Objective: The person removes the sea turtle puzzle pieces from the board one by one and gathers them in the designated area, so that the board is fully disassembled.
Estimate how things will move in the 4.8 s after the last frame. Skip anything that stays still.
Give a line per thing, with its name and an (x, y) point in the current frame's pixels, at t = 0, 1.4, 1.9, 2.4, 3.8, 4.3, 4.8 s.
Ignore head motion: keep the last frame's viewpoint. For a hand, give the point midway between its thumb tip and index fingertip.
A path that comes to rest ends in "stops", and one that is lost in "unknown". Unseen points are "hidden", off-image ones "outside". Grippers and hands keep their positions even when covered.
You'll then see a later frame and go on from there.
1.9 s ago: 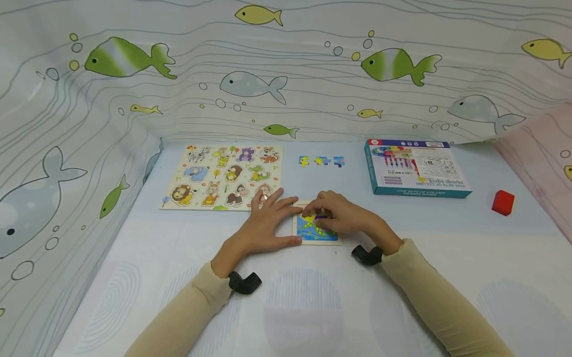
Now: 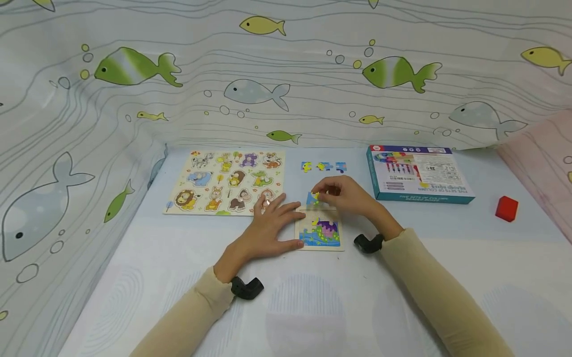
light blue and yellow puzzle piece: (313, 199) (307, 182) stops
right hand: (311, 196) (304, 182) (304, 181) (304, 181) (311, 229) stops

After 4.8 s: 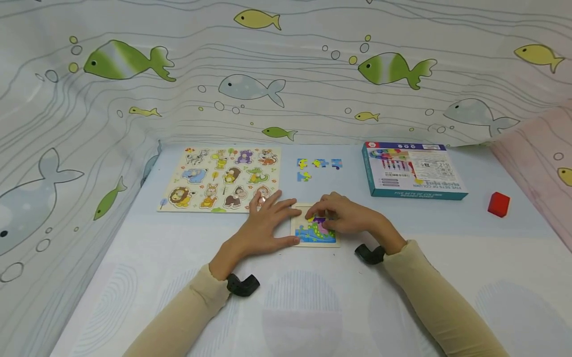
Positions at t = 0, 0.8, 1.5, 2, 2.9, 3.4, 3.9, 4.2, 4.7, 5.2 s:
green, yellow and purple puzzle piece: (315, 223) (315, 223) (314, 221) (316, 220) (321, 214) (323, 190) (322, 181) stops
right hand: (309, 223) (309, 223) (310, 222) (308, 223) (317, 215) (320, 190) (317, 179) (317, 183) (316, 179) (316, 177)

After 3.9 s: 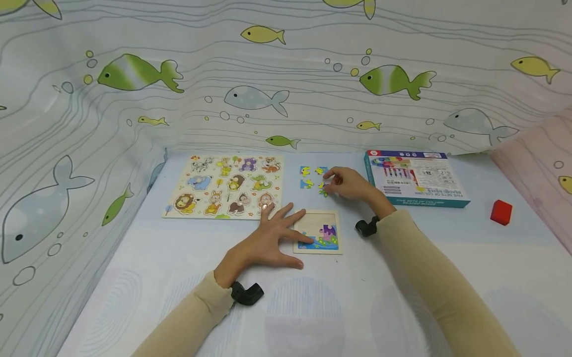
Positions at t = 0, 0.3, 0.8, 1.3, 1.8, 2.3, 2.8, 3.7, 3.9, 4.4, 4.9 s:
left hand: (303, 256) (303, 256) (303, 256) (302, 251) (304, 244) (303, 243) (299, 239) stops
right hand: (319, 185) (320, 189) (319, 186) (319, 184) (324, 189) (323, 223) (322, 227) (320, 226) (320, 226) (322, 224) (322, 219)

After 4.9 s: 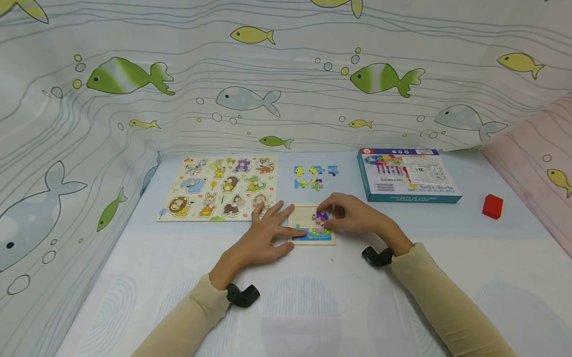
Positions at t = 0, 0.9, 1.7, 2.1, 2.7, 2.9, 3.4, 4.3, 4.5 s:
purple and pink puzzle piece: (322, 217) (333, 192) (336, 188) (335, 185) stops
right hand: (316, 218) (328, 195) (332, 191) (332, 186) (330, 184) (330, 185) (331, 184) (328, 182) (321, 194)

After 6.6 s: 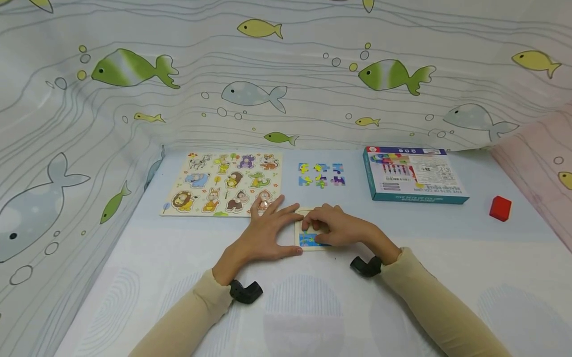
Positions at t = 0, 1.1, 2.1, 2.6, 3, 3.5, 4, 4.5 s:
blue water-pattern corner puzzle piece: (307, 240) (308, 240) (307, 238) (307, 234) (311, 218) (313, 199) (308, 200) (307, 199)
right hand: (305, 238) (306, 237) (303, 236) (299, 230) (306, 216) (309, 197) (306, 199) (305, 201)

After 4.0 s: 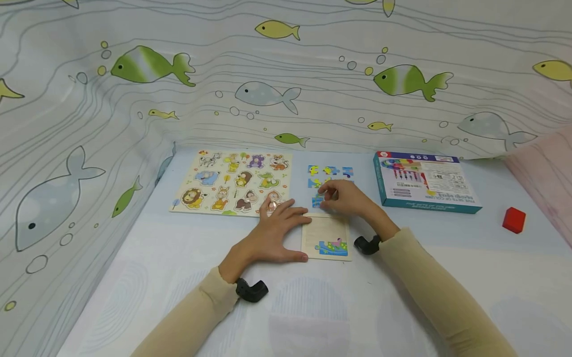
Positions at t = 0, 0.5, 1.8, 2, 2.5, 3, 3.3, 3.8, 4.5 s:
right hand: (315, 201) (314, 203) (314, 200) (316, 208) (322, 237) (321, 244) stops

